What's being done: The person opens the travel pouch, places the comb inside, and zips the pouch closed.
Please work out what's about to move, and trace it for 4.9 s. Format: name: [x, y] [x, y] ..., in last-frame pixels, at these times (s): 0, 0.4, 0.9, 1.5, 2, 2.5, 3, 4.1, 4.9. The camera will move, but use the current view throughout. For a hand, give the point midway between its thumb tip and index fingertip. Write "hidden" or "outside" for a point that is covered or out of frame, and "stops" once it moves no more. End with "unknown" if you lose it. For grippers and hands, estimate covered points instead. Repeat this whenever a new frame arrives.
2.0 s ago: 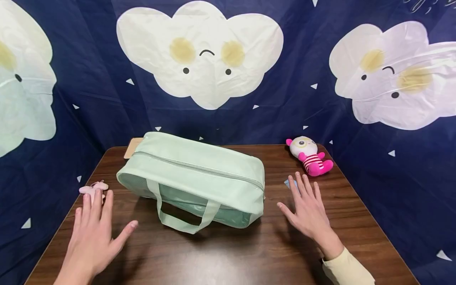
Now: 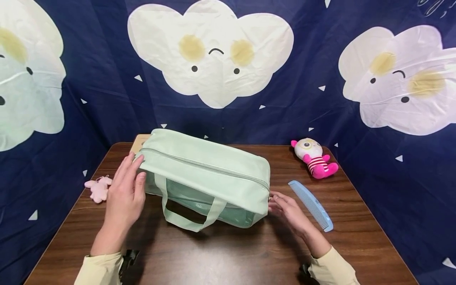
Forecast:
right hand: [265, 196] [265, 198] [266, 203] [269, 207] [272, 203] [272, 199] [272, 196] [275, 200] [263, 188]

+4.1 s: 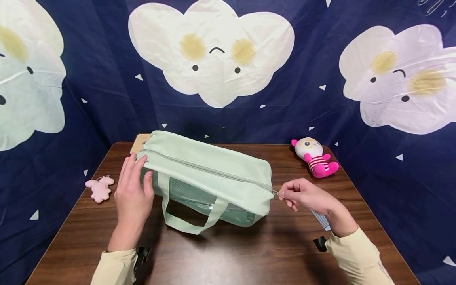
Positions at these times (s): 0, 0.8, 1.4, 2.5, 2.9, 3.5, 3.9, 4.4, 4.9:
right hand: [276, 199] [265, 187] [256, 182] [252, 179] [240, 177] [216, 172] [205, 170] [192, 167] [182, 163]

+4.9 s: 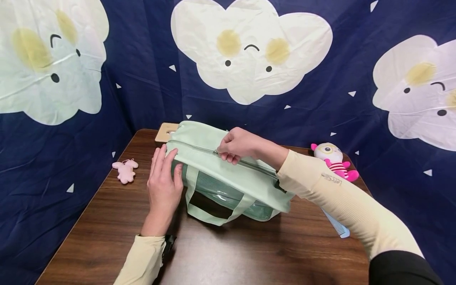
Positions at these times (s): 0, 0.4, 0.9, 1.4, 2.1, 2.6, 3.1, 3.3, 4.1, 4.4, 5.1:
right hand: [214, 155] [209, 151] [202, 148] [207, 149] [194, 141] [181, 137] [169, 136] [164, 137] [168, 136] [215, 115] [319, 175]

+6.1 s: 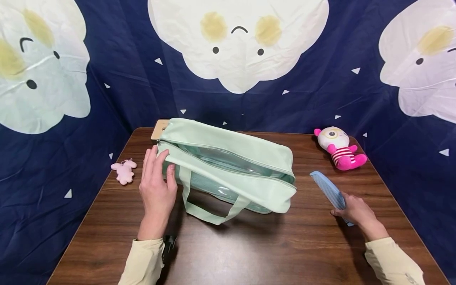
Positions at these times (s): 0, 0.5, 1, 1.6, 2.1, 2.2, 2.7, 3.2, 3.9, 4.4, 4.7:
light blue comb: [333, 196] [332, 196] [333, 196] [332, 190] [327, 177] [326, 175] [319, 166] [315, 163] [303, 166] [287, 163] [277, 159]
right hand: [333, 203] [333, 204] [334, 204] [334, 199] [330, 189] [329, 187] [324, 180] [320, 179] [310, 181] [296, 176] [288, 170]

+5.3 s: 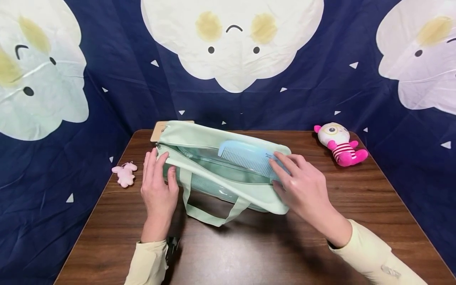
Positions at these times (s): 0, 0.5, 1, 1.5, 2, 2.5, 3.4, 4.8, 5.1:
light blue comb: [255, 158] [243, 157] [236, 163] [231, 163] [228, 161] [229, 169] stops
right hand: [268, 168] [253, 159] [246, 162] [242, 162] [239, 163] [222, 162] [166, 144] stops

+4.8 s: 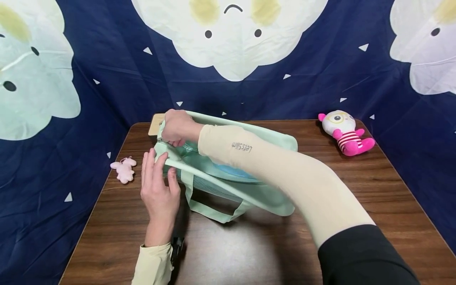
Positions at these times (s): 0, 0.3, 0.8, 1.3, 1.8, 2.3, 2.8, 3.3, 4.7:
right hand: [162, 138] [163, 139] [163, 141] [167, 141] [170, 143] [176, 145] [179, 145] [184, 146] [193, 148]

